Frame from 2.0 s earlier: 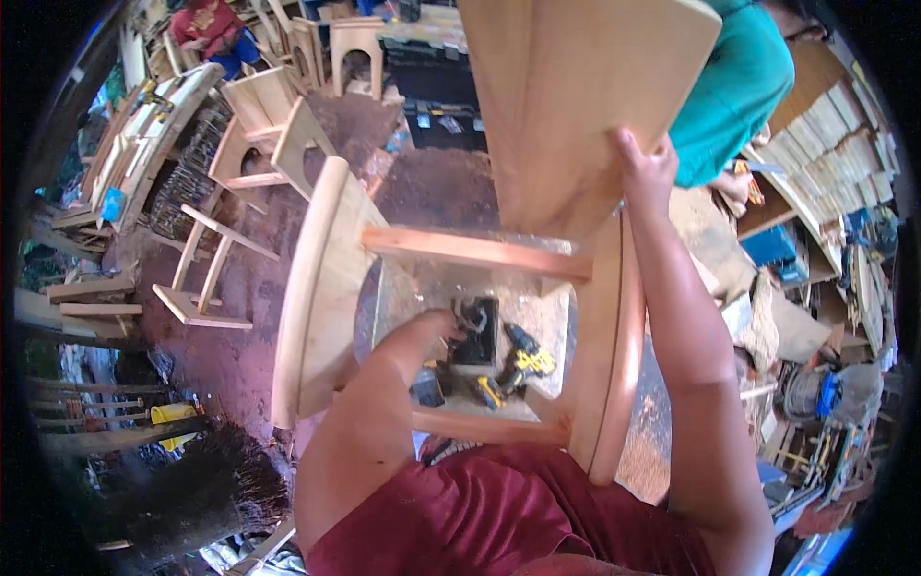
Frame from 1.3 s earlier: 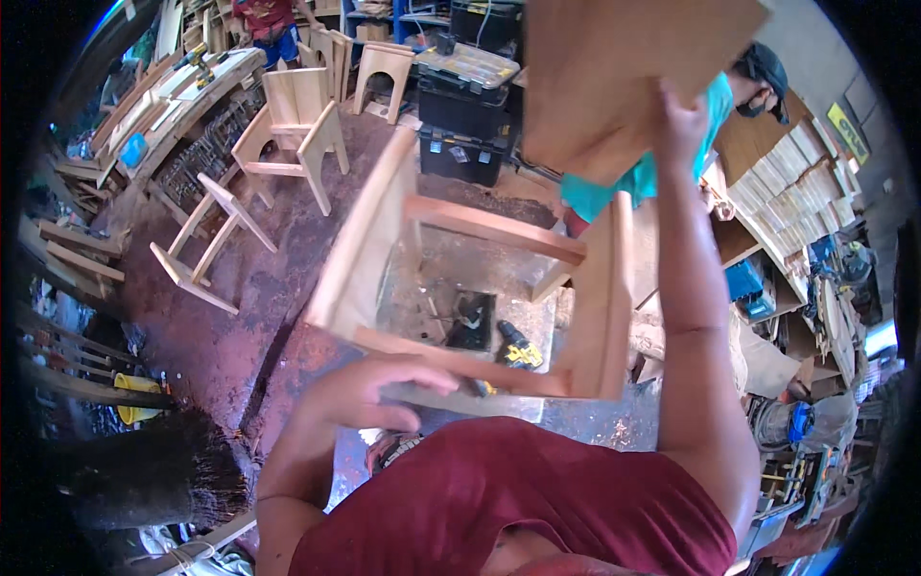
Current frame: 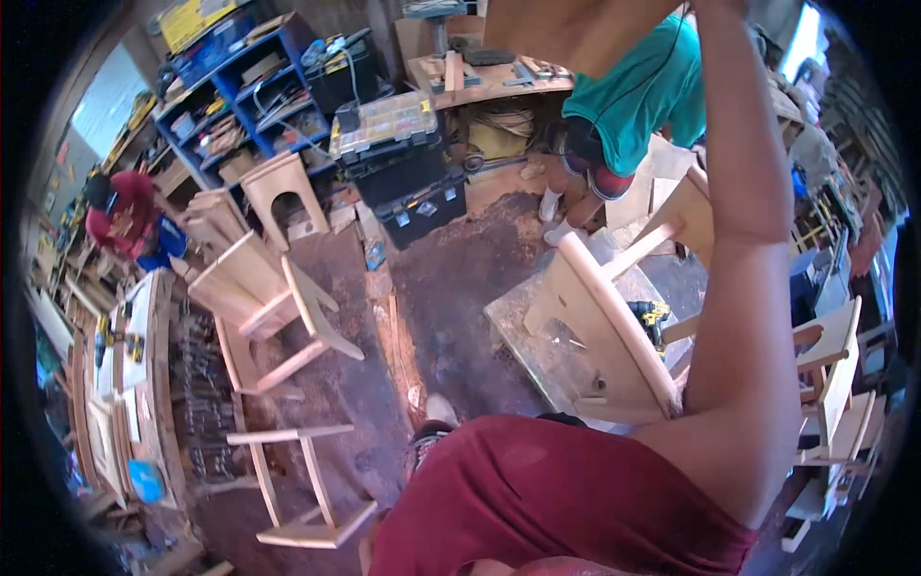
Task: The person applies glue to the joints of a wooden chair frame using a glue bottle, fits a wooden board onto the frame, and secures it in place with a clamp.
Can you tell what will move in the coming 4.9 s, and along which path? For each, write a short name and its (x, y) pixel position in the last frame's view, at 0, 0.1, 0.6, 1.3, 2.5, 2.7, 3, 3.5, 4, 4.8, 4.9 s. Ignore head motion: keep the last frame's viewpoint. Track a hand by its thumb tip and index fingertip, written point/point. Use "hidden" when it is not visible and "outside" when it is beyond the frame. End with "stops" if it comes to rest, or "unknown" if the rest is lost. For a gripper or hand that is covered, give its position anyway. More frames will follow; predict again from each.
wide wooden board: (568, 29) (576, 25) (617, 6) (678, 139) (631, 151) (599, 120) (553, 107) (500, 172) (499, 310) (577, 465) (594, 467)
metal locking C-clamp: (535, 66) (535, 66) (535, 66) (535, 66) (516, 70) (497, 84) (479, 115) (438, 135) (457, 200) (428, 359) (439, 362)
left hand: (398, 511)/(396, 503) (379, 485)/(379, 477) (403, 173)/(405, 170) (557, 83)/(554, 76) (509, 83)/(507, 61) (494, 91)/(491, 81) (468, 111)/(477, 115) (423, 134)/(437, 143) (433, 211)/(448, 210) (405, 374)/(442, 351) (411, 386)/(452, 359)

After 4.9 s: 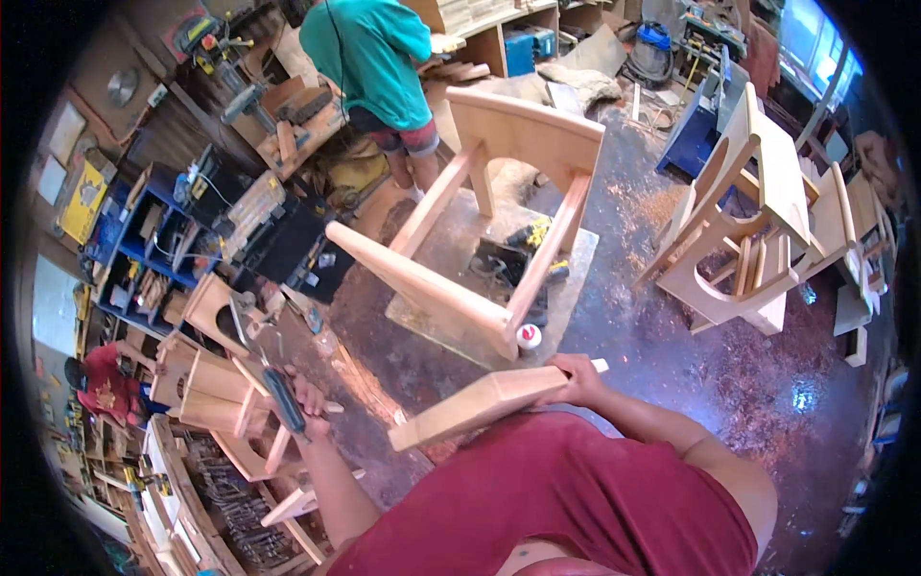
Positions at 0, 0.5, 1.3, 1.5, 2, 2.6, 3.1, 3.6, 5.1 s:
wide wooden board: (482, 406) (558, 355) (595, 298) (590, 293) (570, 290) (563, 269) (584, 226) stops
metal locking C-clamp: (269, 369) (331, 395) (555, 327) (569, 279) (562, 215) (557, 213) (565, 215) (567, 186) (559, 179)
left hand: (264, 394)/(291, 365) (328, 445)/(348, 397) (568, 373)/(557, 352) (588, 323)/(576, 317) (579, 257)/(567, 260) (563, 256)/(553, 252) (575, 251)/(552, 258) (578, 225)/(544, 237) (577, 218)/(534, 239)
right hand: (536, 402)/(545, 370) (609, 332)/(604, 302) (622, 264)/(602, 249) (609, 259)/(590, 247) (588, 262)/(569, 257) (587, 248)/(567, 243) (630, 162)/(609, 171) (540, 124)/(505, 132) (516, 24)/(504, 29)

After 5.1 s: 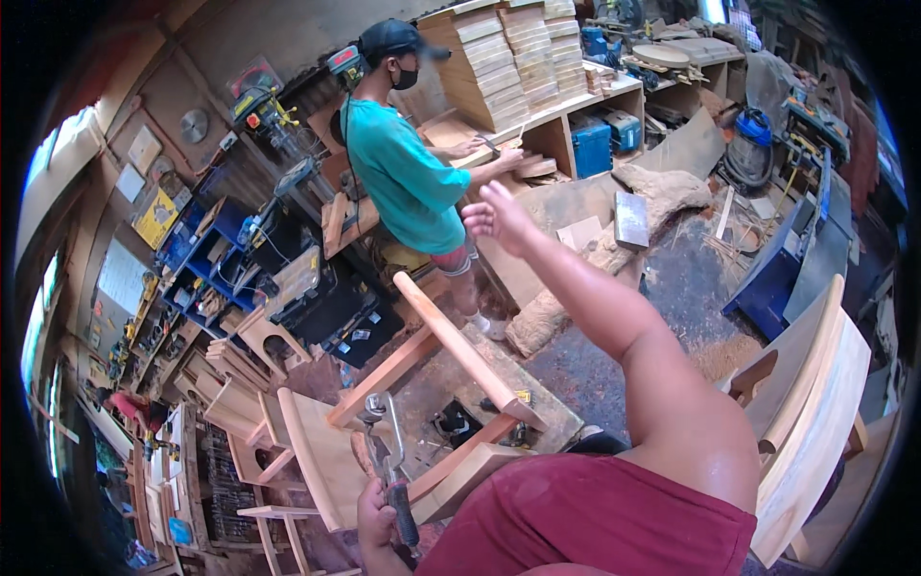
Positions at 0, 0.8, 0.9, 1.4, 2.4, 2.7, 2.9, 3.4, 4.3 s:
metal locking C-clamp: (391, 468) (405, 465) (405, 465) (409, 465) (403, 472) (402, 475) (403, 475) (408, 478) (413, 471)
left hand: (388, 508)/(396, 481) (425, 505)/(406, 487) (427, 505)/(407, 485) (434, 504)/(412, 486) (430, 512)/(410, 484) (429, 515)/(410, 485) (431, 517)/(412, 486) (431, 517)/(415, 488) (437, 507)/(419, 482)
right hand: (485, 185)/(482, 182) (438, 432)/(401, 400) (440, 432)/(405, 405) (442, 426)/(408, 405) (438, 405)/(411, 391) (442, 405)/(411, 388) (442, 405)/(412, 389) (445, 404)/(414, 387) (444, 414)/(412, 396)

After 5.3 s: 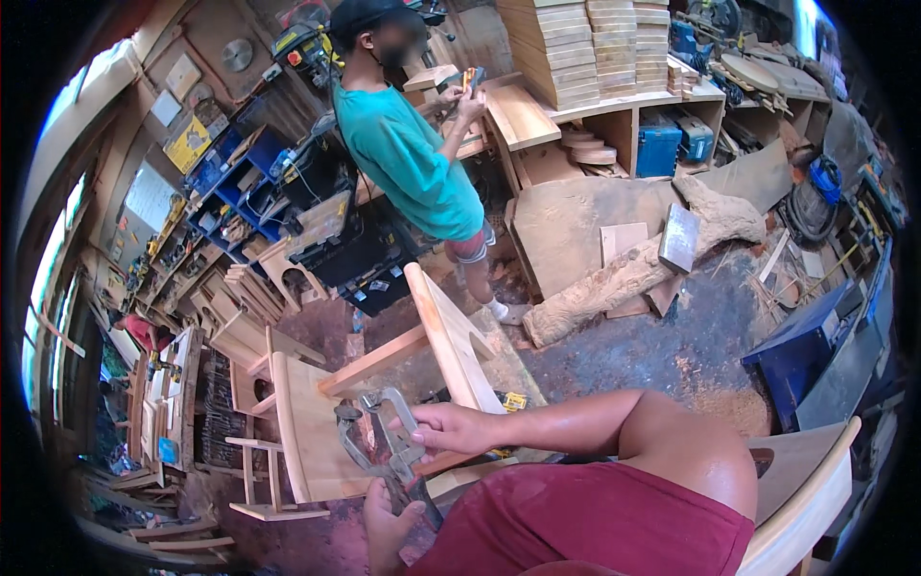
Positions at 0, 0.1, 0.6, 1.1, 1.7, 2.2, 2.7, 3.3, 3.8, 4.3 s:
metal locking C-clamp: (396, 464) (396, 463) (409, 466) (413, 454) (405, 443) (445, 397) (451, 411) (447, 442) (431, 494) (417, 511)
left hand: (423, 498)/(402, 473) (428, 498)/(405, 473) (444, 501)/(414, 470) (436, 486)/(415, 458) (435, 500)/(410, 483) (460, 459)/(442, 439) (476, 462)/(453, 443) (473, 487)/(451, 473) (461, 531)/(444, 515) (459, 538)/(432, 516)
right hand: (412, 433)/(392, 424) (414, 436)/(399, 429) (418, 442)/(425, 442) (423, 430)/(424, 430) (427, 423)/(427, 428) (470, 369)/(468, 377) (475, 383)/(474, 391) (460, 425)/(463, 426) (441, 475)/(446, 471) (425, 495)/(427, 492)

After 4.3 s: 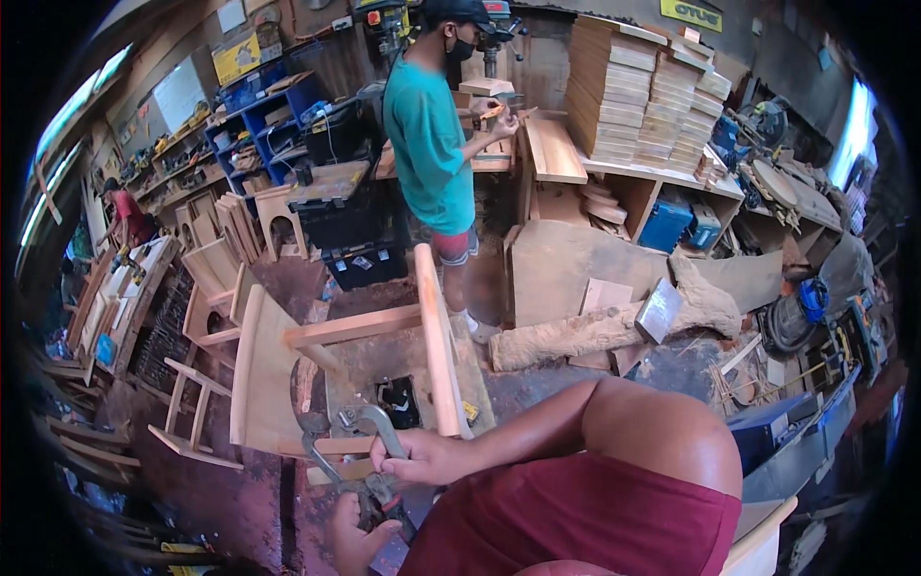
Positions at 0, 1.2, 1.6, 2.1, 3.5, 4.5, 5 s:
wide wooden board: (345, 471) (345, 471) (345, 471) (345, 471) (372, 462) (389, 460) (381, 469)
metal locking C-clamp: (368, 482) (395, 425) (360, 442) (328, 429) (325, 501) (349, 560) (272, 515)
left hand: (402, 522)/(377, 493) (392, 477)/(382, 450) (363, 483)/(363, 454) (327, 457)/(338, 438) (326, 535)/(316, 496) outside/(350, 572) (295, 544)/(288, 531)
right hand: (385, 467)/(385, 465) (412, 393)/(408, 397) (377, 416)/(377, 417) (337, 404)/(340, 406) (391, 461)/(388, 433) (396, 447)/(383, 414) (328, 563)/(339, 561)

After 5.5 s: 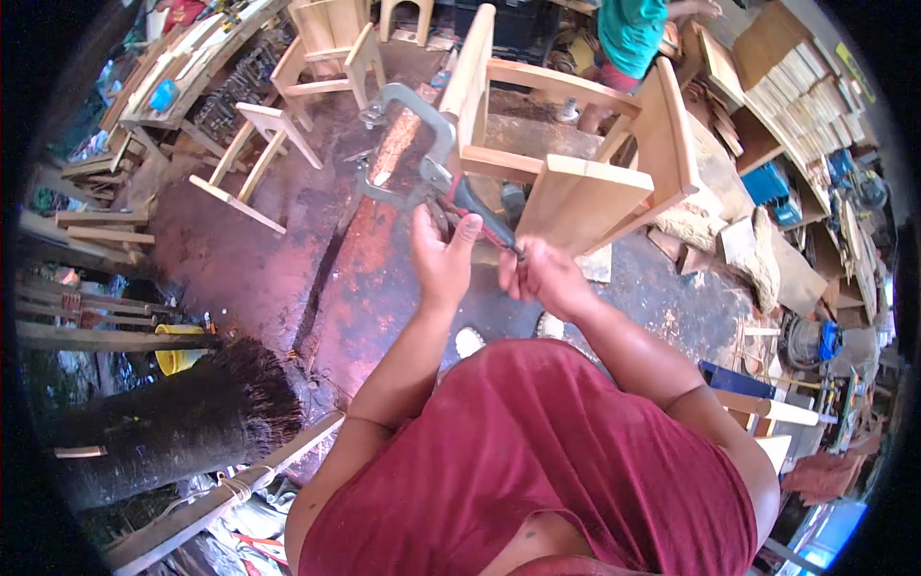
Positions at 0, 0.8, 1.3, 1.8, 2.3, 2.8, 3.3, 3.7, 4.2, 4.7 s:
wide wooden board: (578, 209) (578, 209) (578, 209) (578, 209) (578, 209) (578, 209) (576, 214) (571, 210) (628, 229) (616, 247)
metal locking C-clamp: (435, 176) (430, 166) (430, 169) (431, 170) (416, 181) (404, 191) (398, 257) (400, 290) (430, 264) (455, 250)
left hand: (473, 210)/(452, 203) (472, 202)/(450, 191) (472, 205)/(452, 197) (468, 208)/(452, 196) (459, 217)/(439, 206) (446, 226)/(427, 216) (430, 287)/(413, 279) (426, 315)/(412, 309) (446, 297)/(432, 281) (485, 298)/(475, 263)
right hand: (516, 246)/(519, 254) (513, 249)/(517, 245) (516, 242)/(511, 259) (504, 260)/(518, 257) (500, 264)/(502, 276) (486, 278)/(502, 271) (599, 183)/(615, 143) (602, 179)/(621, 151) (697, 123)/(709, 115) (685, 139)/(694, 128)

